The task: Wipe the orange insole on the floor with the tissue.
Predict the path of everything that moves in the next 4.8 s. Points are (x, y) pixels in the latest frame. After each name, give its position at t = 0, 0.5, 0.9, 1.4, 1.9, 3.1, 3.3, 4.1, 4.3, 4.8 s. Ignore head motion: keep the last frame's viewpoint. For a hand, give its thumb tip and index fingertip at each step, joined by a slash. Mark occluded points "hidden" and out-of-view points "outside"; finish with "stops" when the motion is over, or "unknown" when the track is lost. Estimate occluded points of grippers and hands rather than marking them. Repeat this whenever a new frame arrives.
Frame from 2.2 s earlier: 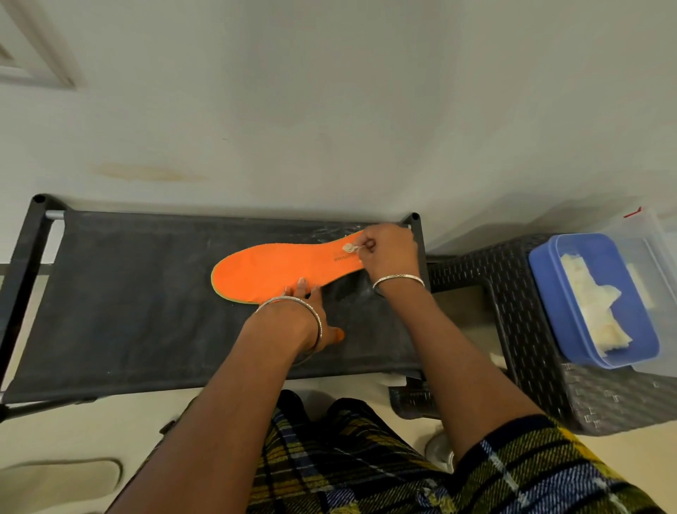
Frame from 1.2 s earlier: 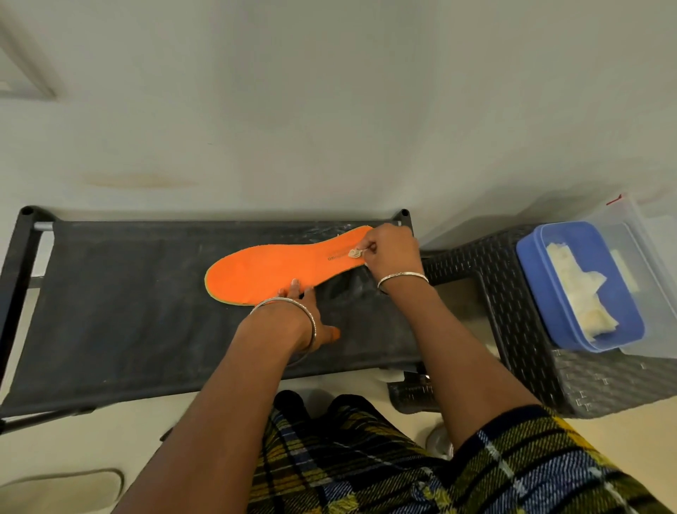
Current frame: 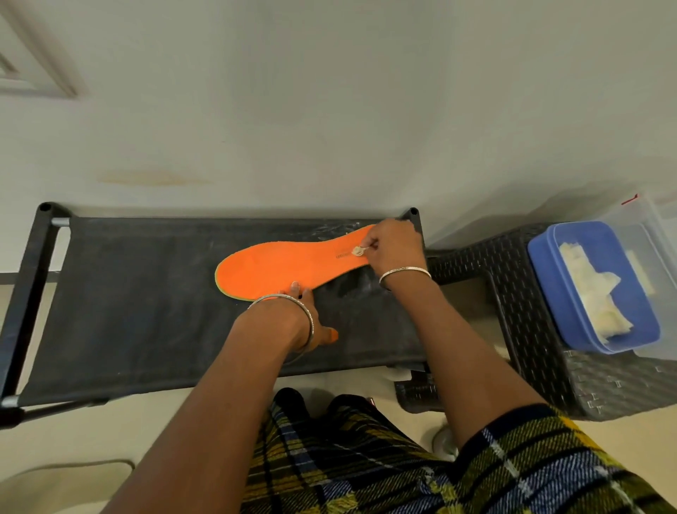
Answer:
crumpled cream tissue: (360, 251) (352, 249) (294, 274) (296, 268) (322, 253) (312, 270) (350, 255) (339, 248) (316, 257) (315, 254)
right hand: (373, 247)/(363, 246) (363, 245)/(357, 244) (307, 264)/(300, 265) (311, 259)/(301, 258) (334, 249)/(326, 247) (322, 264)/(316, 264) (350, 254)/(353, 251) (347, 247)/(345, 244) (329, 253)/(321, 252) (330, 246)/(322, 244)

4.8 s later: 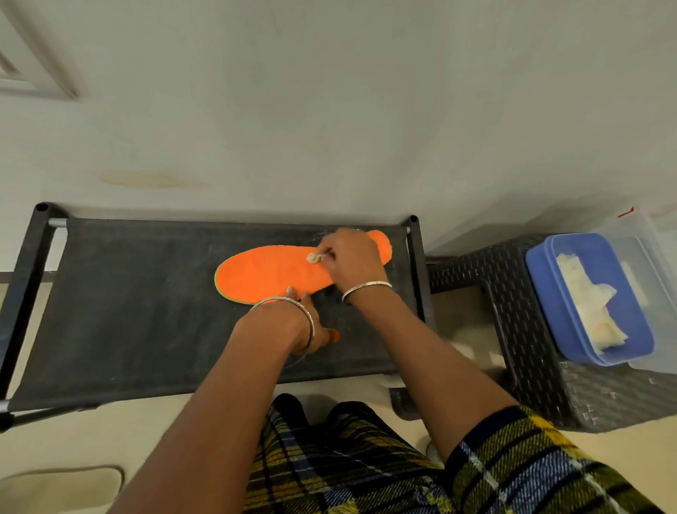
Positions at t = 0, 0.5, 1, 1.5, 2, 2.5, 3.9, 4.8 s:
orange insole: (301, 268) (302, 267) (305, 268) (319, 267) (321, 267) (307, 274) (299, 266) (306, 271)
crumpled cream tissue: (315, 258) (314, 263) (311, 257) (278, 258) (262, 276) (302, 264) (400, 232) (335, 266)
left hand: (333, 333)/(306, 288) (331, 332)/(305, 288) (315, 337)/(289, 289) (305, 339)/(280, 291) (294, 340)/(268, 295) (294, 338)/(264, 295) (353, 269)/(347, 262) (337, 313)/(337, 312)
right hand: (330, 250)/(323, 248) (328, 258)/(320, 258) (318, 255)/(317, 255) (285, 256)/(282, 257) (270, 271)/(266, 272) (311, 263)/(306, 264) (397, 224)/(403, 223) (345, 261)/(335, 261)

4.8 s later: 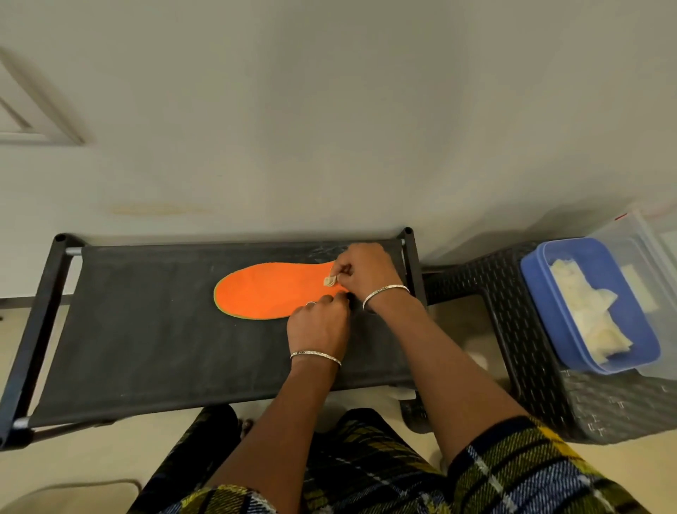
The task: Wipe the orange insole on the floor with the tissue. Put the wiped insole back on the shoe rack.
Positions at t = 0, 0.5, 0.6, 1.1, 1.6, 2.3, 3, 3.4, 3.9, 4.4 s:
orange insole: (303, 286) (302, 286) (302, 285) (300, 284) (300, 295) hidden outside outside outside outside
crumpled cream tissue: (331, 280) (343, 280) (369, 264) (405, 241) (417, 246) hidden hidden outside outside outside
left hand: (335, 326)/(334, 326) (344, 296)/(340, 302) (345, 295)/(339, 303) (340, 302)/(339, 298) (329, 302)/(332, 302) unknown
right hand: (340, 275)/(331, 275) (348, 277)/(344, 274) (377, 260)/(370, 258) (405, 234)/(411, 231) (419, 245)/(429, 239) unknown

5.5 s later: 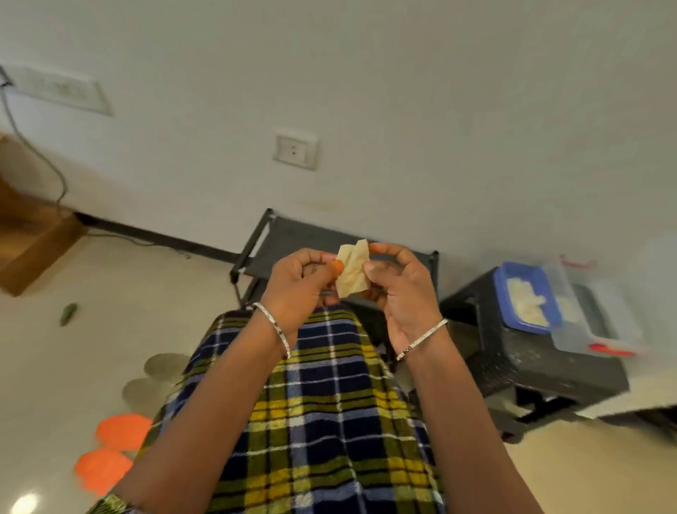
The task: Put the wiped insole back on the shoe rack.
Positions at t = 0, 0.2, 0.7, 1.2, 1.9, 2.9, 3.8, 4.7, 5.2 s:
crumpled cream tissue: (352, 268) (460, 254) (625, 277) (610, 290) (537, 298) (545, 287) hidden hidden hidden
left hand: (338, 266)/(339, 265) (430, 253)/(425, 248) (571, 277)/(584, 273) (583, 294)/(576, 292) (507, 310)/(507, 304) (414, 277)/(425, 273) (129, 349)/(136, 337) (158, 393)/(159, 386) (192, 404)/(199, 423)
right hand: (364, 268)/(367, 251) (460, 263)/(462, 251) (595, 294)/(604, 286) (585, 303)/(586, 303) (523, 312)/(526, 312) (438, 262)/(440, 261) (160, 290)/(161, 287) (203, 334)/(197, 334) (206, 374)/(217, 365)

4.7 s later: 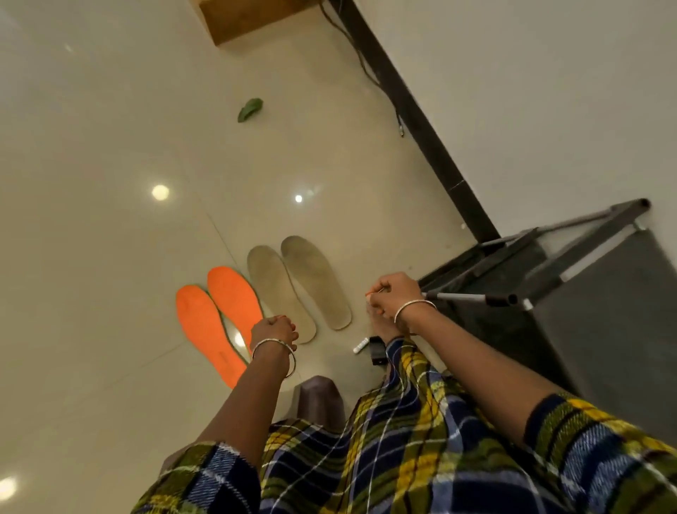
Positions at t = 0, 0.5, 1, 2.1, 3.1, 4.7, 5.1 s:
beige insole: (279, 293) (279, 293) (283, 287) (329, 292) (515, 418) (490, 318) (490, 318)
beige insole: (317, 281) (317, 281) (317, 280) (367, 286) (586, 462) (522, 349) (522, 349)
left hand: (281, 323)/(288, 323) (301, 330)/(295, 347) (308, 331)/(305, 338) (315, 328)/(313, 323) (446, 435)/(445, 415) (401, 354)/(403, 341) (242, 377)/(250, 359)
right hand: (374, 302)/(368, 300) (335, 318)/(349, 312) (344, 327)/(351, 324) (372, 319)/(375, 310) (544, 476)/(521, 469) (472, 372)/(470, 368) (423, 311)/(410, 323)

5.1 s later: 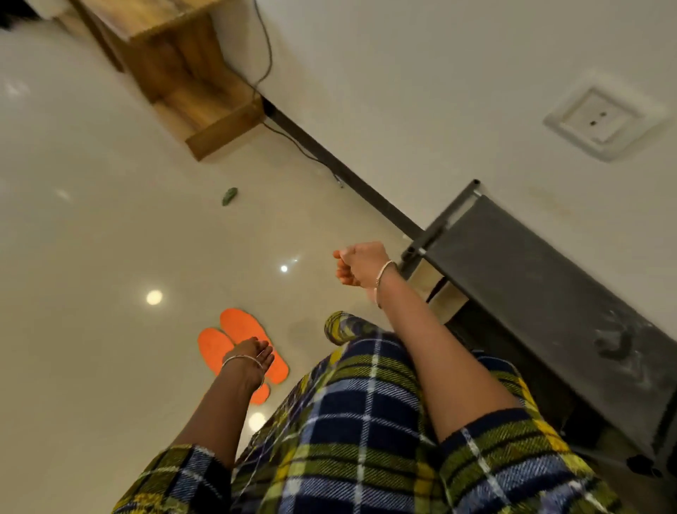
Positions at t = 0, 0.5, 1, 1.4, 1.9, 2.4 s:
orange insole: (222, 356) (222, 356) (222, 356) (232, 366) (230, 366) (231, 353)
left hand: (256, 346)/(260, 340) (209, 379)/(217, 373) (235, 378)/(237, 382) (252, 384)/(244, 401) (252, 386)/(249, 394) (245, 374)/(243, 374)
right hand: (344, 255)/(336, 259) (251, 292)/(253, 295) (273, 338)/(273, 339) (273, 360)/(283, 351) (271, 350)/(273, 347) (281, 337)/(281, 334)

